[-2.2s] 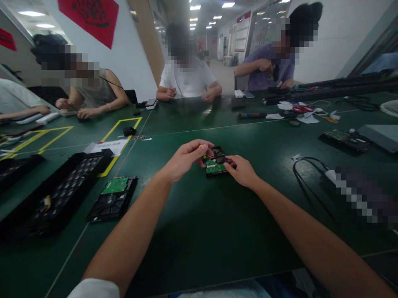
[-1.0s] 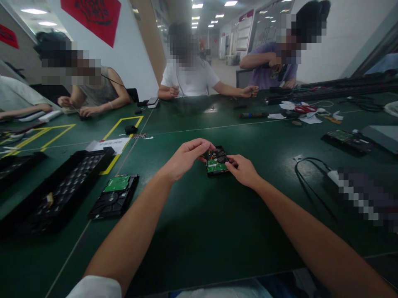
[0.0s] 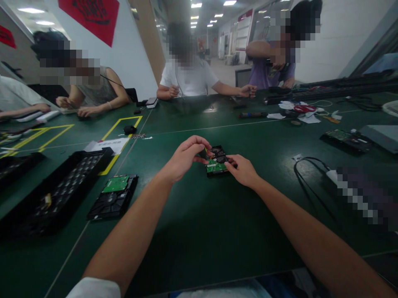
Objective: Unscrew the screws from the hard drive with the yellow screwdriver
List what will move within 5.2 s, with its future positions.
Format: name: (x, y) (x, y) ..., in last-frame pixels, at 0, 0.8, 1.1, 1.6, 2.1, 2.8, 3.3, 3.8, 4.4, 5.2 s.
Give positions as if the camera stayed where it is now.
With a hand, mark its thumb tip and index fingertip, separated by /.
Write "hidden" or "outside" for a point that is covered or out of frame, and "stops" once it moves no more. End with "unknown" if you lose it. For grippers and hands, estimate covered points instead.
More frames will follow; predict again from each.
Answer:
left hand: (206, 145)/(209, 145) (208, 145)/(210, 148) (206, 145)/(212, 148) (207, 146)/(211, 150) (210, 150)/(213, 153) (212, 145)/(211, 149) (203, 138)/(209, 146) (208, 140)/(215, 146) (206, 139)/(213, 147) (212, 142)/(211, 145)

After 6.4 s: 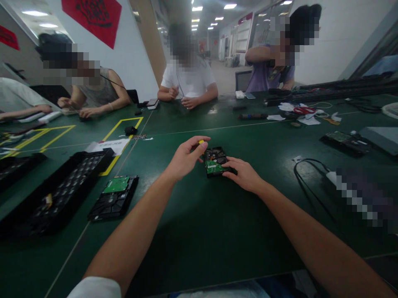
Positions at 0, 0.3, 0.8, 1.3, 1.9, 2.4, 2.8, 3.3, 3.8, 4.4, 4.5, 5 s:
yellow and black screwdriver: (203, 150) (207, 149) (206, 150) (206, 152) (203, 152) (206, 152) (204, 149) (206, 149) (214, 150) (211, 147) (213, 149) (214, 152)
left hand: (208, 144)/(211, 140) (207, 142)/(213, 141) (210, 143)/(212, 146) (207, 143)/(210, 141) (209, 143)/(212, 146) (207, 142)/(211, 146) (203, 140)/(207, 140) (210, 144)/(210, 142) (217, 148)/(218, 145) (214, 149)/(223, 140) (215, 150)/(224, 141) (207, 150)/(221, 146)
right hand: (225, 173)/(222, 166) (224, 175)/(223, 167) (225, 174)/(223, 167) (224, 172)/(223, 167) (223, 171)/(222, 167) (223, 171)/(222, 167) (223, 172)/(221, 165) (224, 174)/(221, 166) (230, 171)/(225, 164) (221, 181)/(223, 165) stops

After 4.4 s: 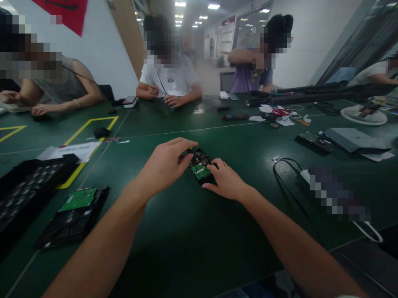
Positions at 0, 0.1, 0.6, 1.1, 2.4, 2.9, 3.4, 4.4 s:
left hand: (193, 154)/(202, 144) (193, 156)/(203, 145) (184, 155)/(200, 150) (193, 157)/(194, 155) (194, 156)/(193, 148) (193, 156)/(190, 147) (190, 153)/(194, 148) (195, 153)/(192, 152)
right hand: (203, 186)/(205, 168) (203, 186)/(205, 168) (203, 186)/(203, 169) (203, 185)/(204, 168) (204, 183)/(205, 168) (204, 178)/(207, 170) stops

